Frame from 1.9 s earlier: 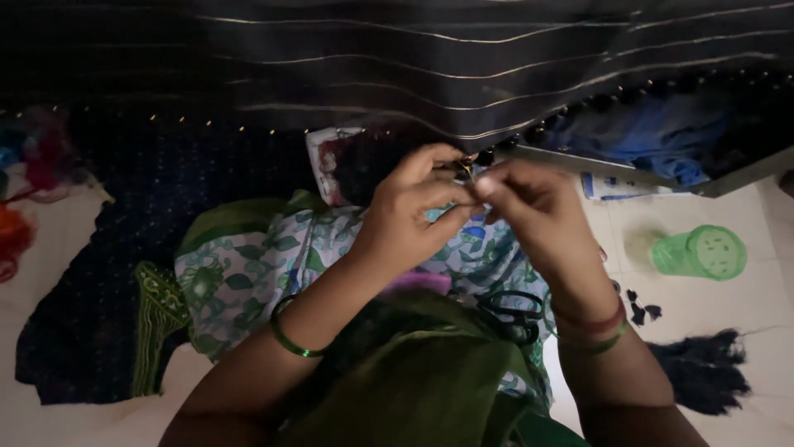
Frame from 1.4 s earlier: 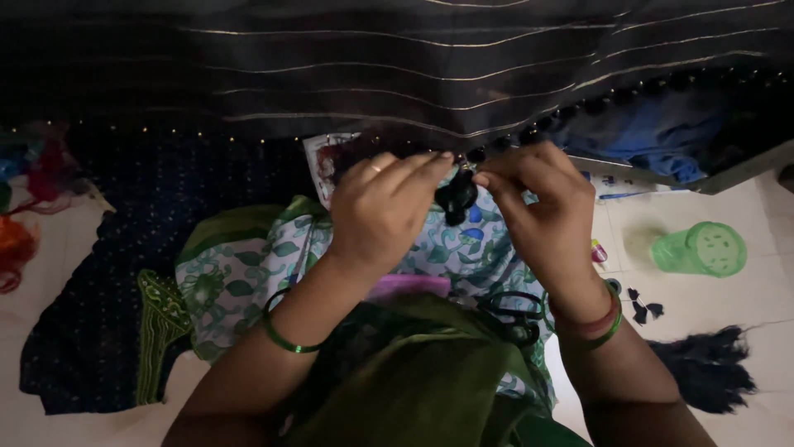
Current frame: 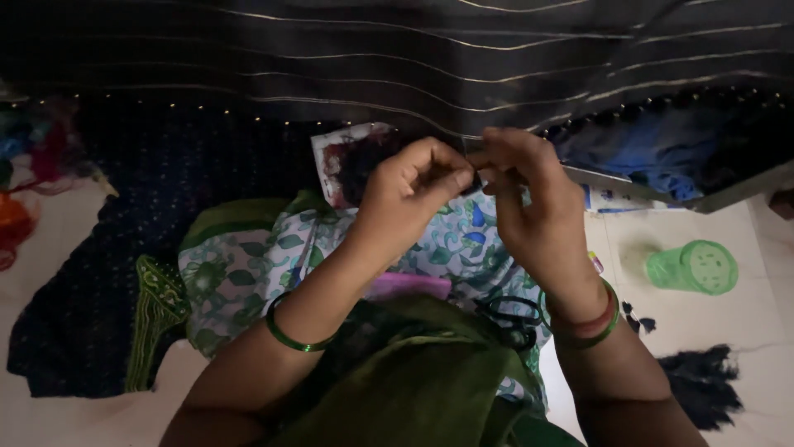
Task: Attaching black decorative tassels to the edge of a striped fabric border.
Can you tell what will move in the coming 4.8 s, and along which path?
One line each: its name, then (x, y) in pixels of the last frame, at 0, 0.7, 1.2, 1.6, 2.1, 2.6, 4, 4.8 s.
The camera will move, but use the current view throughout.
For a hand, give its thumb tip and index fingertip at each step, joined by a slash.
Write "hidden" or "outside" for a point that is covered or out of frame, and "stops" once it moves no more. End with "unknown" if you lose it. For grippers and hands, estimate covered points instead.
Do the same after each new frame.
black-handled scissors: (501, 317) (501, 317) (501, 317) (501, 317) (501, 317) (492, 315) (538, 260) (542, 202)
black tassel thread bundle: (470, 183) (469, 192) (473, 187) (463, 194) (464, 178) (451, 173) (438, 152) (439, 158)
left hand: (466, 176)/(468, 173) (472, 176)/(463, 171) (476, 184)/(473, 174) (451, 164)/(445, 163) (457, 190)/(453, 187) (442, 179)/(435, 178) (434, 134)/(409, 113) (445, 153)/(449, 157)
right hand: (485, 165)/(489, 143) (496, 173)/(491, 164) (504, 179)/(513, 161) (506, 167)/(517, 163) (462, 196)/(466, 194) (508, 333)/(497, 307) (538, 303)/(549, 292) (551, 254)/(583, 221)

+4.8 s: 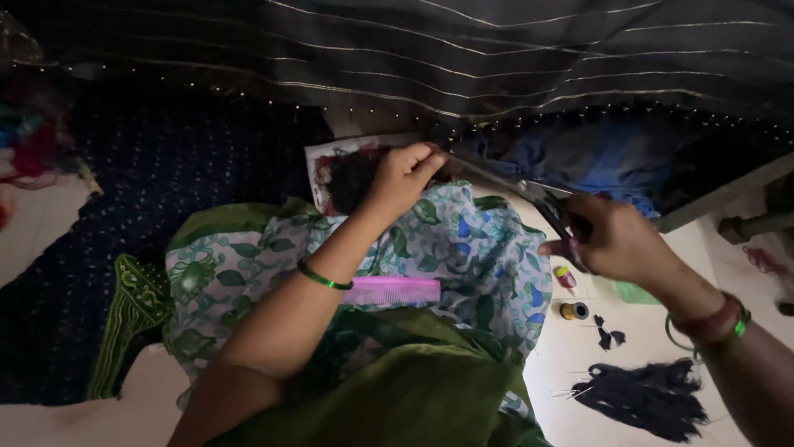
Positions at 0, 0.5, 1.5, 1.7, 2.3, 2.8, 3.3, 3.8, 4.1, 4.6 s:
black-handled scissors: (533, 199) (509, 181) (483, 294) stops
black striped fabric: (428, 55) (428, 55) (428, 55) (428, 55) (428, 55) (428, 55) (439, 64) (439, 73) (443, 79) (437, 88)
black tassel thread bundle: (435, 161) (437, 173) (413, 185) (398, 199) (439, 209) (463, 221) (477, 239) (483, 217) (476, 218) (477, 197)
left hand: (441, 157)/(444, 161) (441, 158)/(448, 165) (401, 153)/(417, 157) (375, 168)/(386, 171) (435, 221)/(434, 215) (456, 234)/(445, 238) (448, 154)/(453, 156) (442, 165)/(443, 165) (450, 183)/(450, 179) (458, 199)/(455, 193)
right hand: (540, 250)/(569, 222) (522, 234)/(552, 208) (437, 228)/(426, 219) (449, 196)/(447, 207) (473, 191)/(484, 188) (494, 201)/(502, 200) (525, 214)/(527, 205) (493, 217)/(491, 204) (490, 203)/(476, 182) (497, 196)/(481, 178)

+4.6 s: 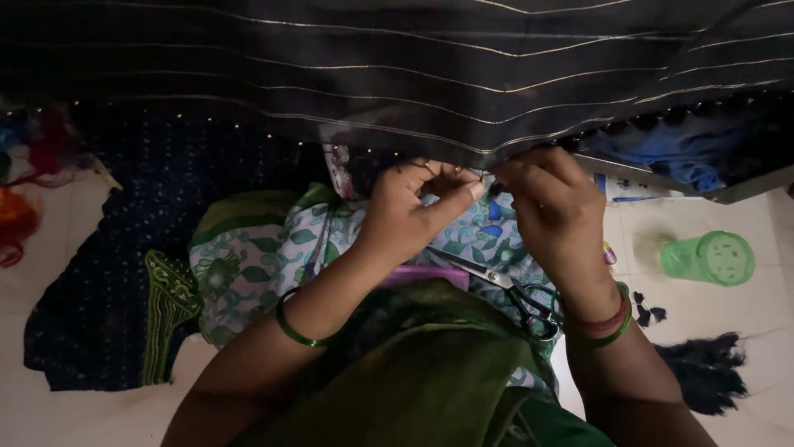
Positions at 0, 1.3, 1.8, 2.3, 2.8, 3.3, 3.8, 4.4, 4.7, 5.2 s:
black striped fabric: (444, 77) (438, 82) (438, 75) (435, 80) (436, 73) (438, 80) (448, 79) (447, 83) (458, 85) (458, 67)
black tassel thread bundle: (498, 190) (490, 183) (497, 188) (477, 224) (468, 202) (507, 188) (510, 176) (524, 163) (505, 187) (463, 184)
left hand: (477, 192)/(473, 184) (479, 195)/(478, 196) (479, 195)/(480, 186) (491, 192)/(505, 210) (473, 152)/(502, 160) (505, 178)/(511, 190) (493, 167)/(503, 192) (488, 174)/(507, 183) (485, 196)/(493, 179) (460, 180)/(480, 191)
right hand: (520, 188)/(501, 169) (511, 184)/(495, 175) (524, 184)/(526, 184) (534, 177)/(539, 180) (517, 182)/(526, 174) (541, 164)/(562, 172) (541, 154)/(559, 171) (607, 136)/(617, 146) (616, 193)/(629, 175) (515, 224)/(517, 204)

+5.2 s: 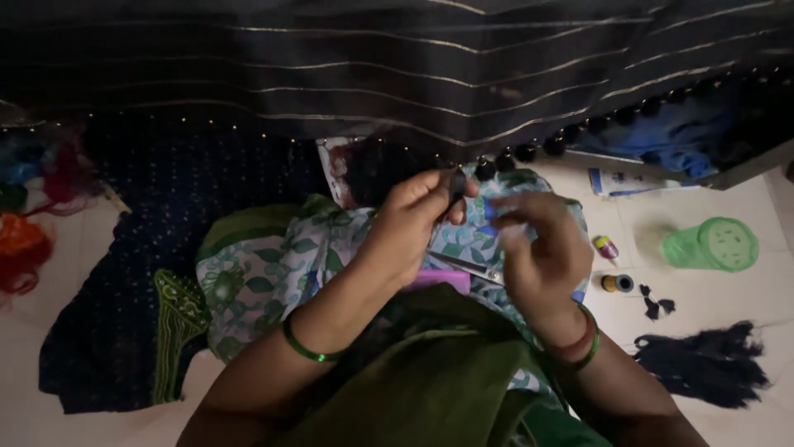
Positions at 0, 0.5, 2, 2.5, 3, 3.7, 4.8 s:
pink comb: (434, 281) (434, 281) (434, 281) (379, 285) (561, 187) (576, 183) (622, 205)
black striped fabric: (444, 72) (435, 69) (436, 108) (443, 87) (436, 69) (457, 70) (472, 66)
black tassel thread bundle: (455, 186) (475, 178) (468, 175) (469, 163) (452, 183) hidden (468, 185)
left hand: (453, 183)/(473, 192) (471, 167)/(476, 189) (474, 157)/(476, 166) (468, 151)/(481, 168) (458, 154)/(471, 159) (467, 159)/(470, 165) (472, 160)/(484, 163)
right hand: (508, 223)/(509, 203) (487, 179)/(459, 197) (490, 170)/(467, 184) (403, 290)/(394, 259) (548, 178)/(537, 160) (530, 192)/(527, 181) (601, 203)/(624, 194)

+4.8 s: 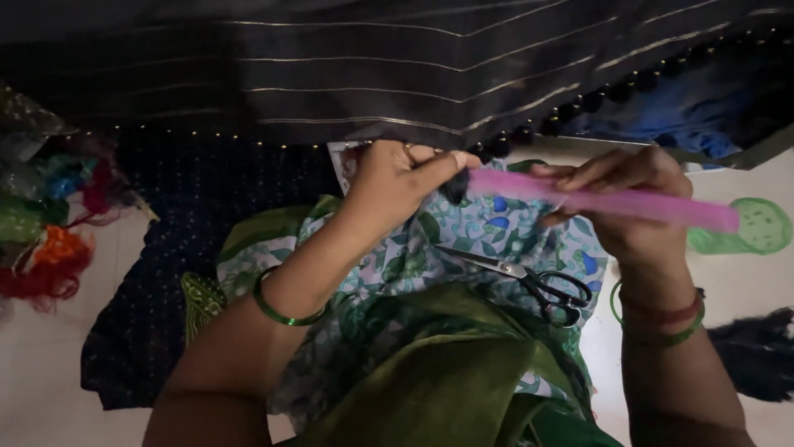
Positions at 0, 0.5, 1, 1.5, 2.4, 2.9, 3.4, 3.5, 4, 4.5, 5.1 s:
pink comb: (598, 199) (412, 259) stops
black striped fabric: (449, 68) (446, 72) (442, 63) (442, 53) (493, 35) (493, 48) (448, 48) (449, 49) (444, 46) (439, 46) (429, 27)
black tassel thread bundle: (455, 186) (452, 179) (460, 172) (462, 162) (464, 168) hidden hidden hidden hidden hidden (470, 164)
left hand: (457, 161)/(470, 163) (453, 178)/(464, 180) (453, 158)/(457, 165) (463, 175)/(467, 172) (459, 159)/(472, 162) (483, 159)/(498, 158) (464, 161)/(471, 158) (464, 157)/(471, 153) (463, 147)/(468, 146) (462, 153)/(465, 153) (462, 151)/(476, 159)
right hand: (586, 197)/(610, 186) (495, 206)/(487, 203) (468, 174)/(456, 189) (496, 126)/(450, 126) (468, 178)/(457, 185) (561, 230)/(556, 216) outside outside outside outside (476, 214)/(473, 201)

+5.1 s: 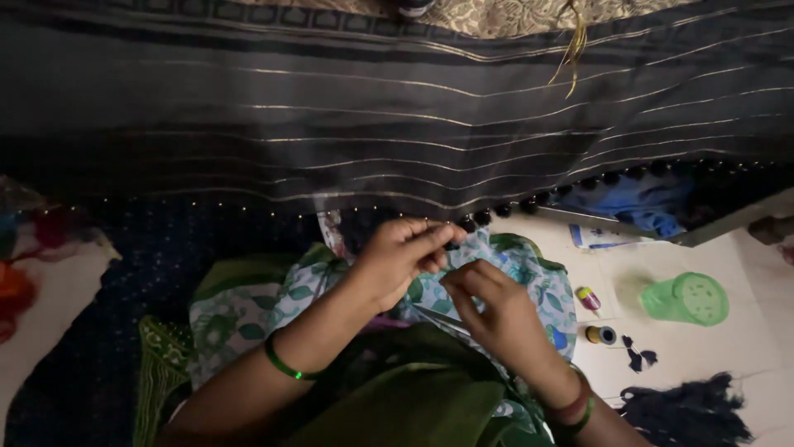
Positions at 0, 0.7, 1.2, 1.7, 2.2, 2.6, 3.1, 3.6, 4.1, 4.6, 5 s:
black striped fabric: (422, 122) (398, 153) (389, 153) (385, 149) (390, 138) (388, 137) (392, 144) (401, 140) (385, 143) (397, 140) (390, 135)
black tassel thread bundle: (453, 243) (441, 239) (442, 240) (438, 246) (436, 242) (434, 238) (433, 234) (402, 238) (399, 239) (414, 235) hidden
left hand: (446, 232)/(459, 238) (431, 223)/(447, 229) (435, 226)/(450, 230) (435, 255)/(440, 252) (426, 236)/(433, 229) (428, 239)/(427, 230) (424, 237)/(431, 230) (422, 237)/(422, 224) (418, 234)/(415, 226) (425, 242)/(428, 226) (406, 236)/(412, 227)
right hand: (457, 292)/(455, 281) (517, 269)/(515, 265) (440, 287)/(445, 248) (463, 267)/(451, 262) (418, 226)/(400, 216) (432, 219)/(417, 213) (444, 238)/(448, 232) (445, 239)/(426, 232) (425, 219)/(408, 203) (465, 265)/(442, 254) (418, 214)/(411, 207)

